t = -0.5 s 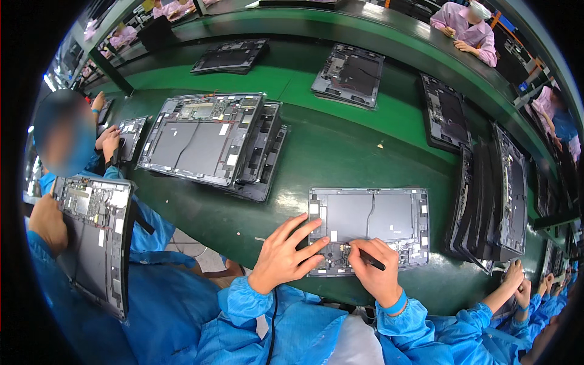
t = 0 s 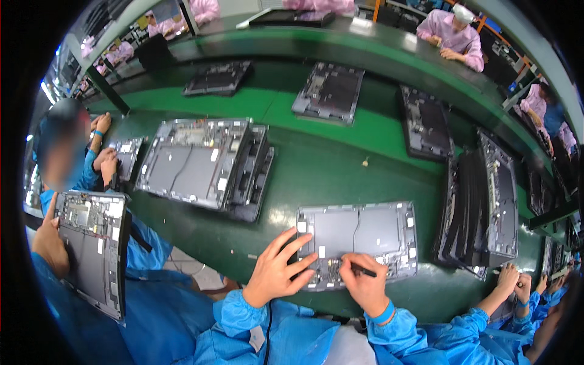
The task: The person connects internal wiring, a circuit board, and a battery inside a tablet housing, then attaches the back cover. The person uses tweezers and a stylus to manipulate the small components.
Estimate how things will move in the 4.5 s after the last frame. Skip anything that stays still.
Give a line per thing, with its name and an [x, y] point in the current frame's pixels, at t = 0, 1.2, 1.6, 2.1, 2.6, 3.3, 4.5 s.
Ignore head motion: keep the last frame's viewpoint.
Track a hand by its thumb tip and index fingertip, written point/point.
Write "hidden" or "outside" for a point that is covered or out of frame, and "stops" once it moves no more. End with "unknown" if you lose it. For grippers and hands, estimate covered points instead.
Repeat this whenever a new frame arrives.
open gray tablet housing: [356, 245] [404, 123] [412, 115] [384, 98] [364, 104] [317, 120] [317, 120]
open gray tablet housing: [329, 91] [329, 91] [328, 87] [291, 4] [330, 124] [350, 265] [373, 261]
black stylus tool: [360, 268] [452, 172] [463, 165] [441, 134] [434, 176] [416, 239] [393, 277]
left hand: [310, 271]/[316, 258] [312, 89]/[287, 90] [320, 111]/[303, 105] [271, 29]/[254, 20] [284, 175]/[280, 152] [293, 248]/[271, 227] [345, 284]/[344, 279]
right hand: [343, 263]/[345, 261] [434, 149]/[446, 161] [446, 142]/[455, 153] [428, 118]/[432, 128] [372, 106]/[363, 126] [400, 246]/[402, 237] [376, 282]/[361, 287]

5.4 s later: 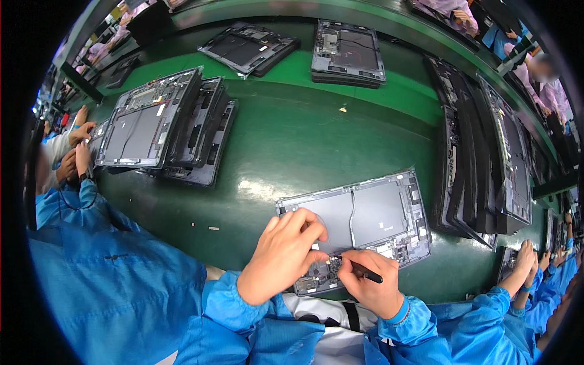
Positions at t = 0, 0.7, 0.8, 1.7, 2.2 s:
black stylus tool: [361, 270] [365, 275] [365, 275] [342, 222] [340, 221]
left hand: [323, 257]/[321, 238] [302, 282]/[300, 269] [299, 281]/[300, 269] [299, 246]/[293, 235] [297, 244]/[294, 234]
right hand: [342, 266]/[346, 259] [347, 266]/[348, 260] [346, 266]/[349, 260] [325, 217]/[323, 206] [326, 216]/[322, 201]

